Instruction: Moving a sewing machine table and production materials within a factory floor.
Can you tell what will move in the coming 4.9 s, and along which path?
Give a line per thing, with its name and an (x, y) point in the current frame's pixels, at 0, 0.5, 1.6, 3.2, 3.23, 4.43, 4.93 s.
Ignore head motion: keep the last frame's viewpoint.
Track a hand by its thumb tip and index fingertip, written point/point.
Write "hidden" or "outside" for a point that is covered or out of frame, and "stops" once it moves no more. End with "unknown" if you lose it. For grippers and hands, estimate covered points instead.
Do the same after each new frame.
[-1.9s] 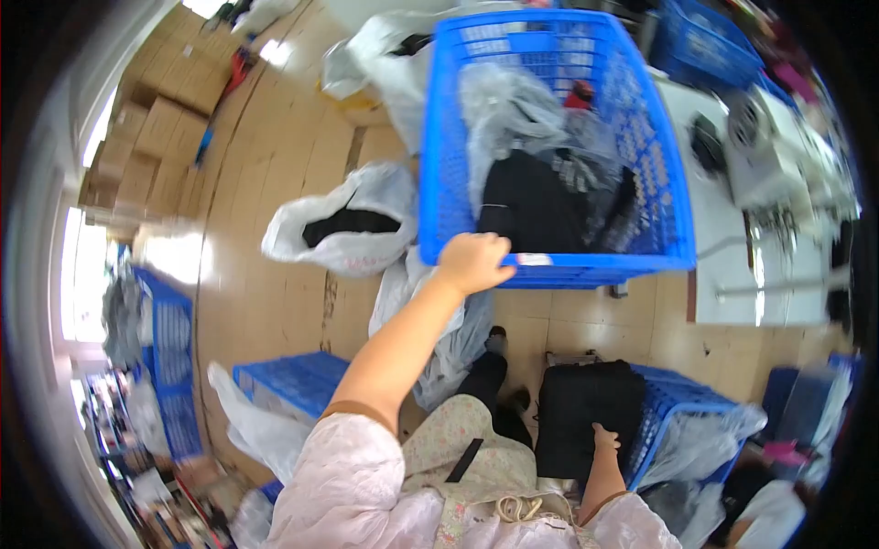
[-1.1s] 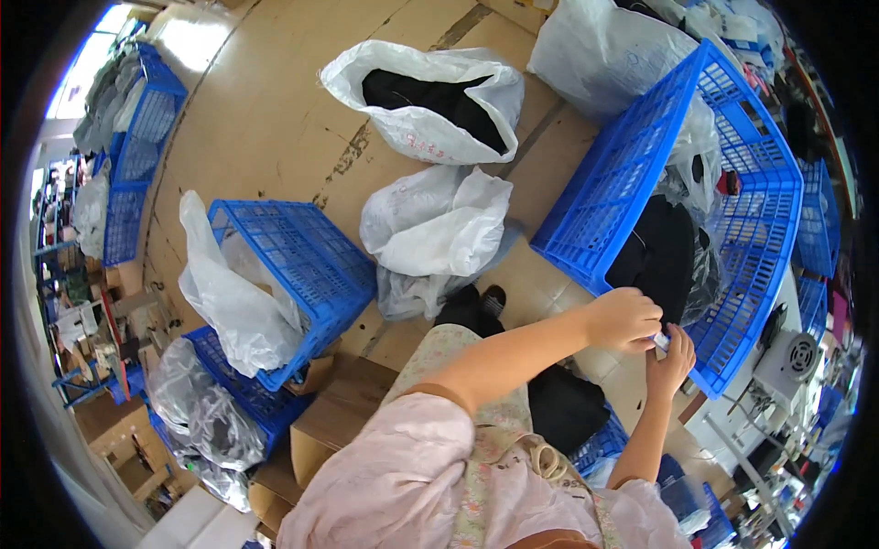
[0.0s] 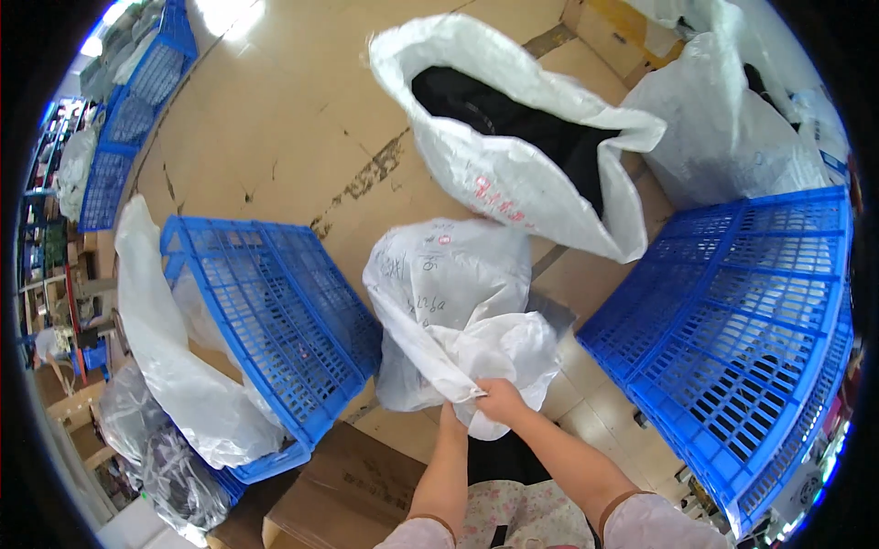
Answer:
blue plastic crate with black fabric, plastic bags and a red bottle: (735, 336) (735, 336) (735, 336) (750, 343) (750, 345) (672, 357) (597, 367)
small white woven sack: (460, 302) (718, 85) (639, 90) (610, 69) stops
translucent grey plastic bag: (419, 377) (532, 393) outside outside stops
left hand: (451, 388)/(463, 378) (359, 459)/(374, 437) outside (688, 236)/(689, 198) (731, 295)/(734, 248) (662, 175)/(684, 145) (396, 150)/(447, 101)

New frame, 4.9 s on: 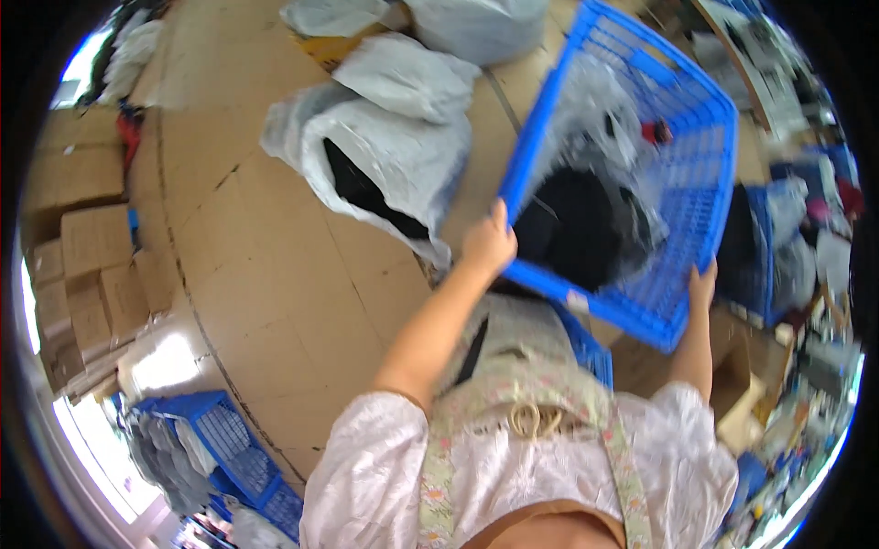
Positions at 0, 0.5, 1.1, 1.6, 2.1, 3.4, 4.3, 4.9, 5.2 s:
blue plastic crate with black fabric, plastic bags and a red bottle: (618, 178) (627, 192) (615, 182) (626, 95) (637, 95) (636, 106) (553, 86) (487, 44) (521, 17)
left hand: (509, 228)/(498, 202) (505, 207)/(496, 176) (492, 165)/(491, 139) (470, 71)/(475, 60) (477, 78)/(479, 67) (466, 73)/(433, 41) (324, 48)/(337, 23) (550, 41)/(542, 26) (525, 55)/(514, 56)
right hand: (695, 265)/(712, 252) (677, 303)/(703, 290) (667, 321)/(697, 310) (676, 299)/(718, 285) (679, 291)/(717, 275) (728, 238)/(724, 226) (656, 259)/(660, 263) (465, 218)/(466, 245) (605, 144)/(585, 145)

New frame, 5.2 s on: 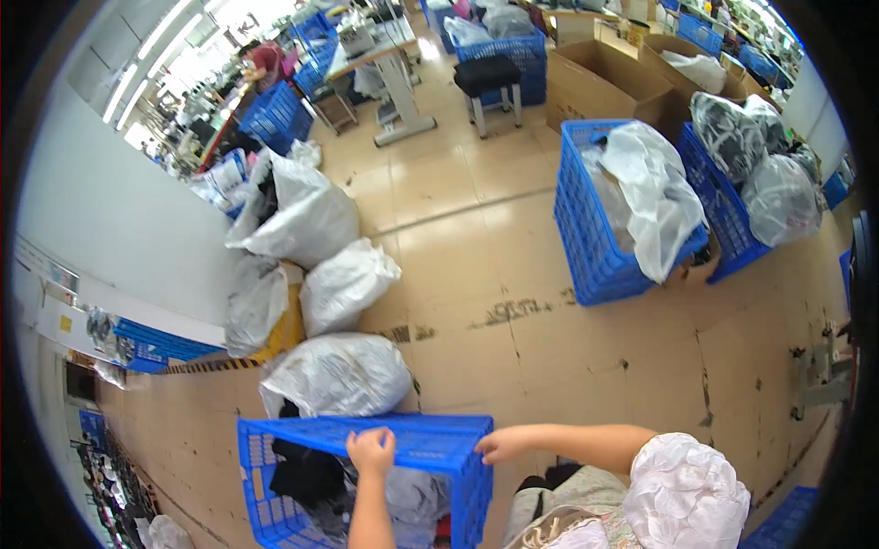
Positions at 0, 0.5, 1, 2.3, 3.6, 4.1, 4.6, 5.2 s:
blue plastic crate with black fabric, plastic bags and a red bottle: (371, 480) (365, 350) (365, 350) (365, 350) (365, 350) (365, 350) (365, 350) hidden
sewing machine table with fan and thread stand: (374, 58) (374, 58) (374, 58) (335, 4) outside (392, 10) outside outside
left hand: (391, 435)/(386, 433) (386, 405)/(373, 397) (355, 261)/(348, 265) (337, 61)/(344, 64) (323, 66)/(330, 68) (310, 61)/(315, 65) (316, 61)/(323, 63) (318, 58)/(326, 61)
right hand: (484, 463)/(477, 451) (588, 297)/(582, 290) (475, 134)/(478, 135) (402, 30)/(405, 35) (391, 37)/(395, 43) (381, 28)/(381, 33) (385, 33)/(389, 37) (390, 24)/(394, 29)

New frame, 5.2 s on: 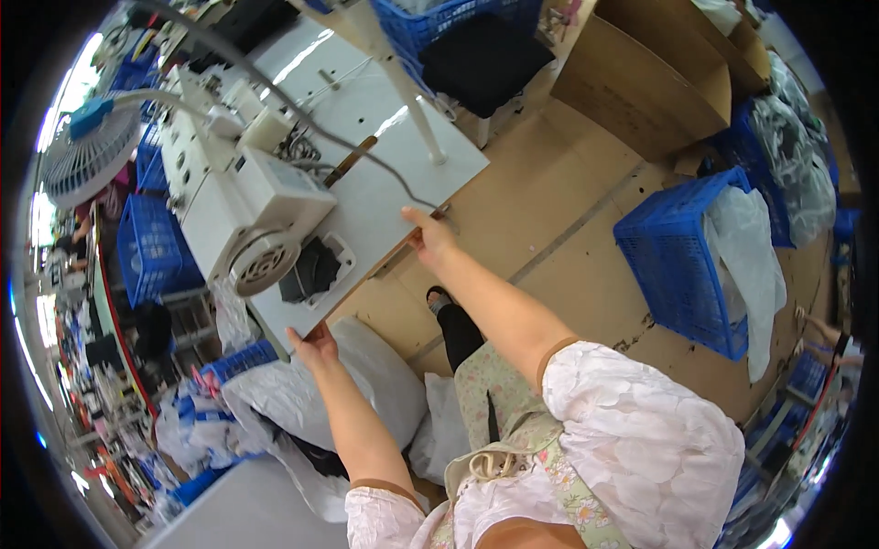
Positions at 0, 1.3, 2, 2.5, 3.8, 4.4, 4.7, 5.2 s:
sewing machine table with fan and thread stand: (302, 158) (278, 191) (232, 193) (239, 198) (246, 234) (287, 239) (320, 241) (375, 335)
left hand: (287, 329)/(297, 314) (313, 391)/(331, 376) (325, 430)/(325, 390) (303, 432)/(312, 390) (346, 467)/(362, 429) (368, 473)/(377, 434) (397, 480)/(402, 446) (473, 496)/(478, 462)
right hand: (407, 210)/(413, 205) (426, 182)/(426, 195) (465, 191)/(440, 218) (448, 199)/(451, 226) (502, 200)/(509, 222) (512, 209)/(501, 230) (557, 209)/(534, 230) (647, 260)/(612, 268)

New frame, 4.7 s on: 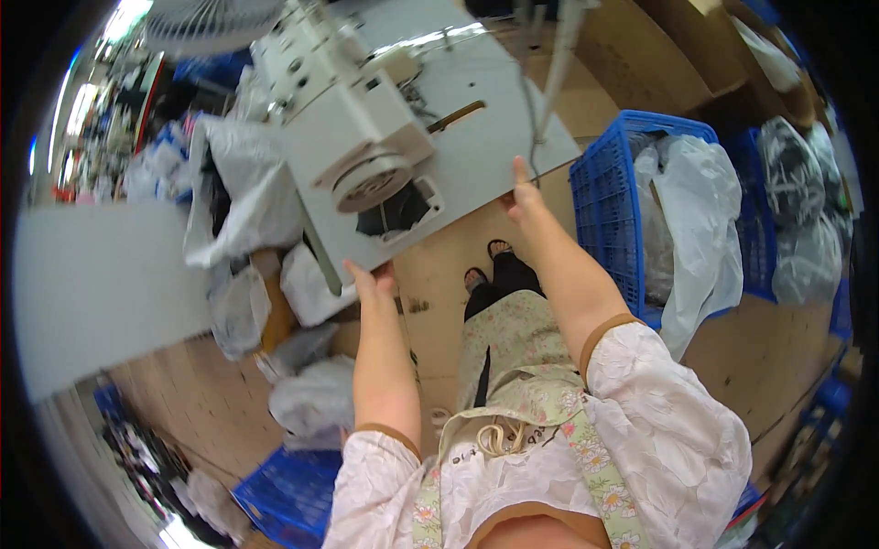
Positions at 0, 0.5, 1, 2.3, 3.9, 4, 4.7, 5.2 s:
sewing machine table with fan and thread stand: (405, 110) (402, 151) (428, 194) (468, 308) (455, 315) (455, 314) (470, 320) (468, 324)
left hand: (341, 263)/(358, 248) (374, 307)/(391, 292) (402, 349)/(418, 331) (442, 412)/(453, 392) (448, 440)/(454, 423) (448, 442)/(452, 425) (457, 437)/(461, 419) (464, 446)/(467, 428)
right hand: (511, 157)/(501, 170) (546, 208)/(531, 212) (572, 263)/(554, 263) (596, 345)/(579, 336) (586, 344)/(572, 336) (584, 344)/(569, 336) (594, 341)/(579, 338) (596, 345)/(583, 343)

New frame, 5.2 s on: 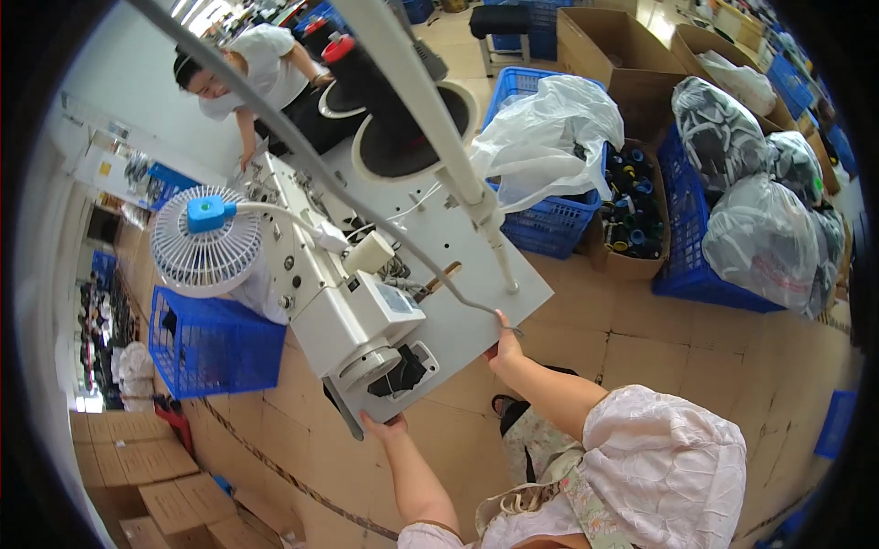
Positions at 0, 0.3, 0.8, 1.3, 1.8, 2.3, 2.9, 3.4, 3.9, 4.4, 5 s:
sewing machine table with fan and thread stand: (385, 268) (388, 265) (380, 277) (369, 255) (338, 247) (336, 265) (328, 253) (312, 234) (310, 244) (317, 252) (404, 308)
left hand: (359, 411)/(370, 401) (367, 425)/(378, 415) (375, 438)/(389, 430) (358, 438)/(375, 431) (335, 461)/(358, 452) (350, 454)/(366, 441) (337, 474)/(364, 464) (327, 457)/(354, 442) (343, 466)/(366, 453) (368, 449)/(395, 436) outside
right hand: (496, 312)/(489, 318) (509, 312)/(504, 321) (515, 307)/(506, 318) (526, 266)/(525, 290) (523, 233)/(519, 266) (478, 235)/(483, 264) (481, 226)/(492, 260) (459, 202)/(473, 235) (451, 196)/(467, 237) (498, 213)/(520, 262) (696, 292)/(673, 335)

